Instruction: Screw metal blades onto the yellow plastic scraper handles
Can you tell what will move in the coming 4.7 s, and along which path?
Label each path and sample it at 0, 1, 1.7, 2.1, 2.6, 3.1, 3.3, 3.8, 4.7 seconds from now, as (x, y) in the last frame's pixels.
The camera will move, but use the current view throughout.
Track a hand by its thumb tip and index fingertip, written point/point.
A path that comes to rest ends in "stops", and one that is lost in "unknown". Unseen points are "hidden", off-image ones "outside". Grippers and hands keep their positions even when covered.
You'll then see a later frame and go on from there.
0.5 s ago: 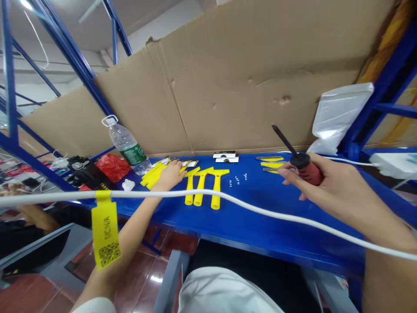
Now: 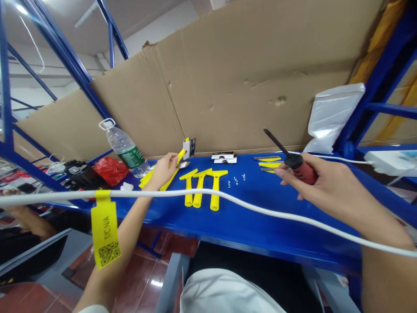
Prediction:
red and black screwdriver: (295, 163) (385, 141) (347, 141) (360, 143) (363, 142) (384, 141) (408, 139) outside (375, 139)
yellow scraper with metal blade: (180, 156) (301, 146) (280, 139) (286, 141) (319, 124) (307, 138) (311, 133) (324, 125) (289, 146)
black and white card sleeve: (190, 148) (295, 153) (294, 146) (302, 149) (303, 153) (278, 143) (260, 131) (229, 137) (226, 154)
left hand: (179, 157)/(180, 157) (289, 155)/(287, 143) (276, 148)/(293, 110) (287, 152)/(306, 122) (286, 174)/(342, 117) (267, 166)/(299, 111) (260, 157)/(273, 105) (238, 139)/(223, 131) (225, 155)/(216, 150)
right hand: (273, 168)/(299, 179) (329, 142)/(324, 141) (314, 149)/(316, 153) (318, 149)/(336, 169) (313, 150)/(324, 162) (329, 144)/(336, 156) (342, 140)/(345, 153) (363, 136)/(362, 146) (330, 143)/(334, 154)

